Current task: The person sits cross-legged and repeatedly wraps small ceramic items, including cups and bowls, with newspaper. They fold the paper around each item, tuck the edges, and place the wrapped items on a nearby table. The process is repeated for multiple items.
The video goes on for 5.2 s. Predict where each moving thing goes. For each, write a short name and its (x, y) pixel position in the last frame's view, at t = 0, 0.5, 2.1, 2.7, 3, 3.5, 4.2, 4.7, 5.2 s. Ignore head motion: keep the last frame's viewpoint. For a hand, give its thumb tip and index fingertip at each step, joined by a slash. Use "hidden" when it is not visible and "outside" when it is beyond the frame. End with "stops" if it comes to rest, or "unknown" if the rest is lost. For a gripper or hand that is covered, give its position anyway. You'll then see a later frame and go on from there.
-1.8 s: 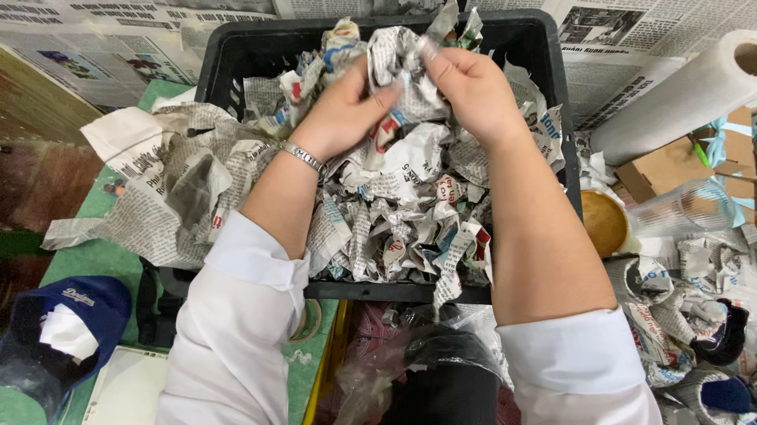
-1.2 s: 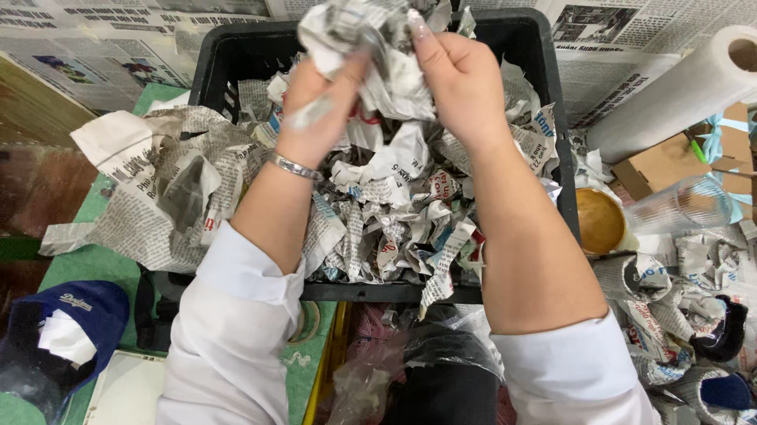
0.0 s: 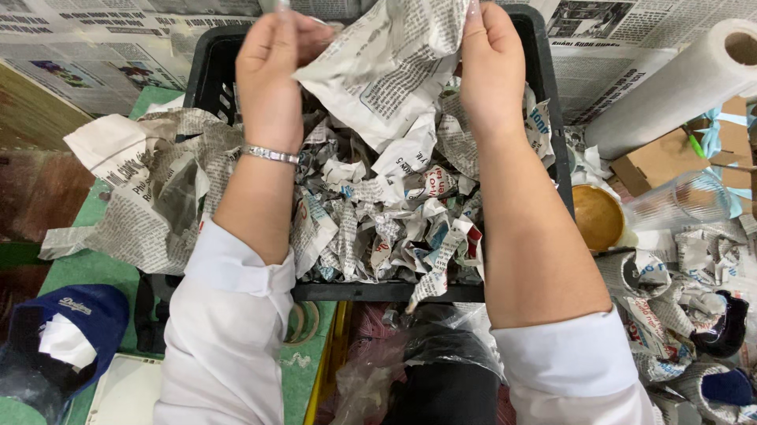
newspaper wrapping sheet: (388, 68) (362, 57) (485, 392) (501, 381) (500, 369) (484, 333) (465, 352) (474, 325) (404, 359)
left hand: (287, 19)/(309, 22) (270, 13)/(287, 33) (311, 391)/(332, 350) (488, 407)/(508, 369) (483, 394)/(492, 345) (501, 371)/(505, 319) (458, 396)/(485, 344) (485, 366)/(497, 341) (420, 366)/(438, 329)
right hand: (472, 9)/(449, 14) (467, 4)/(453, 27) outside (523, 412)/(513, 400) (521, 420)/(512, 412) outside (725, 234)/outside outside outside

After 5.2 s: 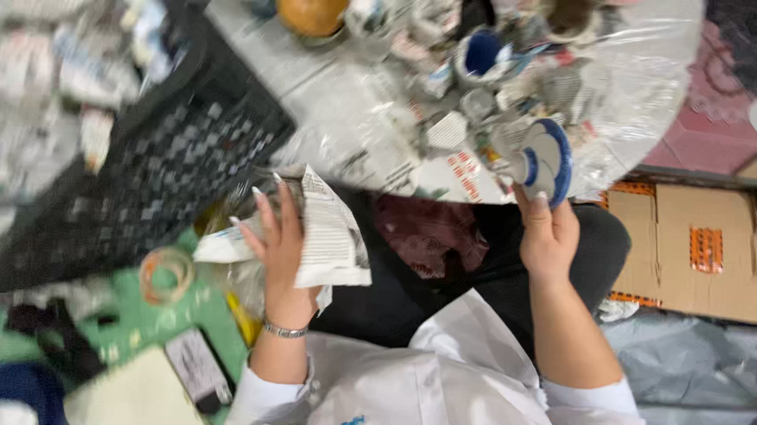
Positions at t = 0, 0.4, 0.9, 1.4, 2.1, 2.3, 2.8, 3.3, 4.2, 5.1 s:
newspaper wrapping sheet: (302, 236) (328, 230) (350, 237) (352, 242) (351, 248) (351, 249) (350, 248) (347, 240) (367, 248) (348, 265)
small white dish with blue rim: (546, 163) (349, 242) (353, 230) (349, 238) (346, 241) (347, 242) (347, 242) (346, 245) (364, 266) hidden
left hand: (321, 232)/(310, 194) (385, 254)/(377, 229) (445, 314)/(432, 305) (427, 335)/(417, 315) (422, 334)/(416, 333) (423, 325)/(419, 329) (423, 333)/(416, 335) (391, 327)/(389, 325) (383, 296)/(347, 248) (397, 302)/(365, 252)
right hand: (540, 193)/(534, 173) (374, 270)/(363, 256) (377, 259)/(349, 244) (376, 261)/(340, 251) (377, 267)/(337, 255) (376, 267)/(336, 256) (375, 269)/(337, 256) (379, 272)/(338, 258) (422, 235)/(415, 240) (382, 295)/(366, 263)

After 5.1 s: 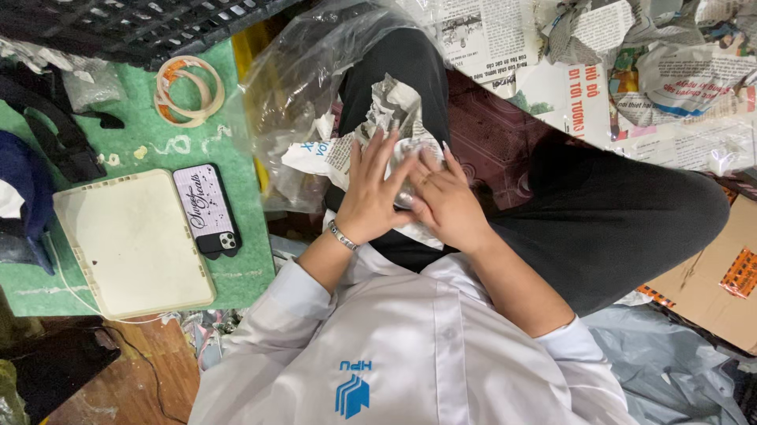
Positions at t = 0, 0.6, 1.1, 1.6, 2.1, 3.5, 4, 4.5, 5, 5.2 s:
newspaper wrapping sheet: (388, 159) (392, 168) (385, 162) (379, 145) (383, 141) (410, 162) (407, 167) stops
left hand: (422, 216)/(416, 151) (412, 222)/(425, 161) (408, 257)/(411, 173) (411, 190)/(406, 186) (369, 185)/(360, 163) (395, 203)/(409, 171) (397, 200)/(404, 183) (370, 200)/(381, 170) (398, 171)/(404, 132) (392, 167)/(394, 120)
right hand: (413, 203)/(408, 165) (459, 194)/(439, 187) (430, 185)/(432, 179) (428, 192)/(435, 165) (422, 200)/(405, 186) (411, 120)/(408, 77) (412, 212)/(399, 160) (421, 202)/(393, 163) (416, 200)/(398, 155) (406, 198)/(406, 149)

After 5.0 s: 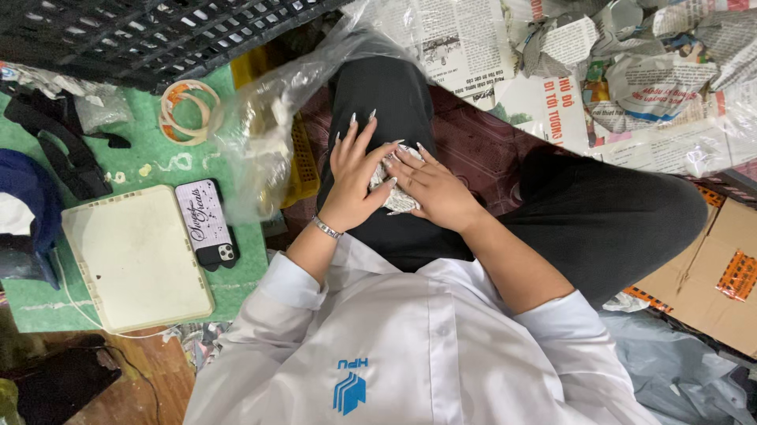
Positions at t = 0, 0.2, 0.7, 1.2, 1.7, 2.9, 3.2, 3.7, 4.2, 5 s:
newspaper wrapping sheet: (396, 183) (397, 180) (388, 170) (407, 152) (440, 172) (463, 185) (470, 183) (666, 78) (713, 64) (693, 66)
left hand: (390, 183)/(395, 146) (384, 180)/(385, 135) (359, 144)/(372, 132) (395, 125)/(389, 134) (456, 114)/(434, 146) (463, 226)/(487, 143) (463, 221)/(497, 143) (455, 168)/(467, 129) (458, 138)/(461, 116) (455, 140)/(457, 123)
right hand: (410, 211)/(391, 168) (400, 209)/(397, 162) (405, 159)/(392, 163) (434, 116)/(421, 134) (470, 137)/(452, 145) (495, 159)/(477, 146) (506, 157)/(487, 147) (745, 65)/(721, 60) outside outside/(749, 55)

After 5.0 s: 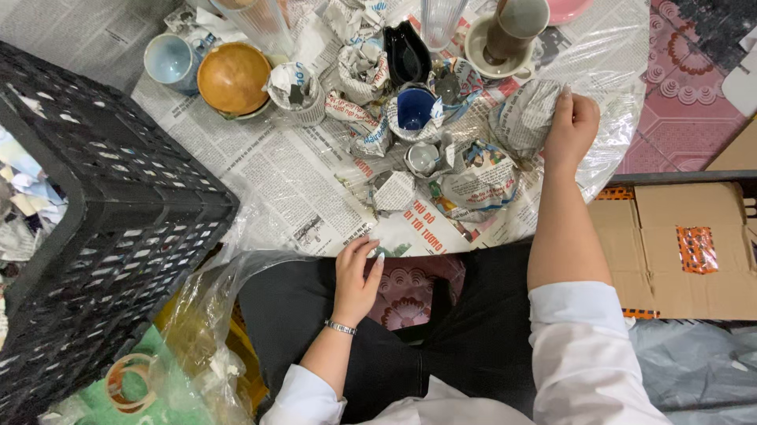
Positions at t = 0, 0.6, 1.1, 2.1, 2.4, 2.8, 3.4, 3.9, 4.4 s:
pile of crumpled newspaper scraps: (21, 201) (21, 201) (21, 201) (68, 186) (103, 188) (111, 197) (114, 202) (125, 208) (115, 217)
left hand: (381, 259)/(376, 242) (384, 260)/(378, 243) (391, 256)/(386, 239) (131, 197)/(104, 124) (70, 212)/(75, 165) (46, 182)/(77, 233) (73, 179)/(9, 138) (135, 227)/(130, 214) (3, 196)/outside
right hand: (567, 78)/(559, 94) (547, 100)/(546, 84) (631, 95)/(632, 71) (99, 91)/(65, 45) outside (125, 103)/(149, 81) (123, 221)/(130, 216) (71, 183)/(34, 120) (115, 197)/(115, 199)

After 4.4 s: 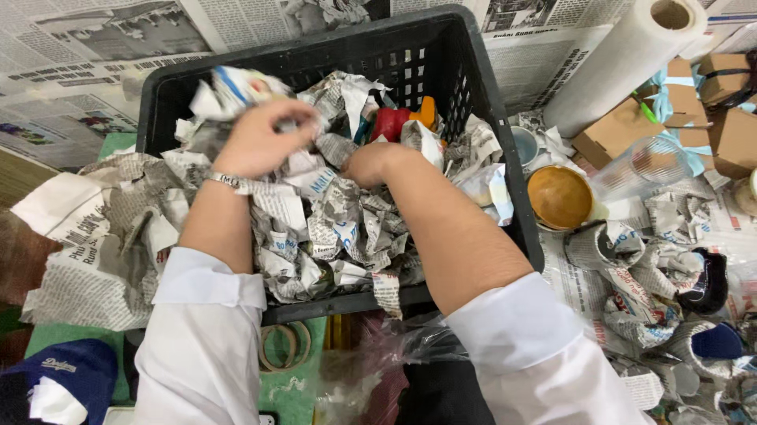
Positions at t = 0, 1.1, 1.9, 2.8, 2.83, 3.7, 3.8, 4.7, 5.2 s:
pile of crumpled newspaper scraps: (343, 195) (337, 209) (342, 201) (359, 193) (359, 187) (348, 173) (344, 178) (358, 175) (355, 176)
large crumpled newspaper sheet: (95, 242) (95, 242) (95, 242) (111, 234) (105, 234) (106, 186) (99, 185) hidden hidden
left hand: (318, 139)/(314, 114) (243, 119)/(218, 113) (275, 130)/(267, 125) (238, 136)/(235, 139) (237, 127)/(235, 133) (266, 95)/(243, 20) (277, 104)/(254, 26) (361, 169)/(352, 154) (316, 209)/(332, 130)
right hand: (353, 180)/(342, 176) (354, 177)/(349, 162) (349, 164)/(348, 149) (372, 135)/(381, 124) (371, 132)/(381, 121) (381, 147)/(389, 65) (362, 139)/(380, 37) (344, 164)/(328, 126) (374, 112)/(371, 85)

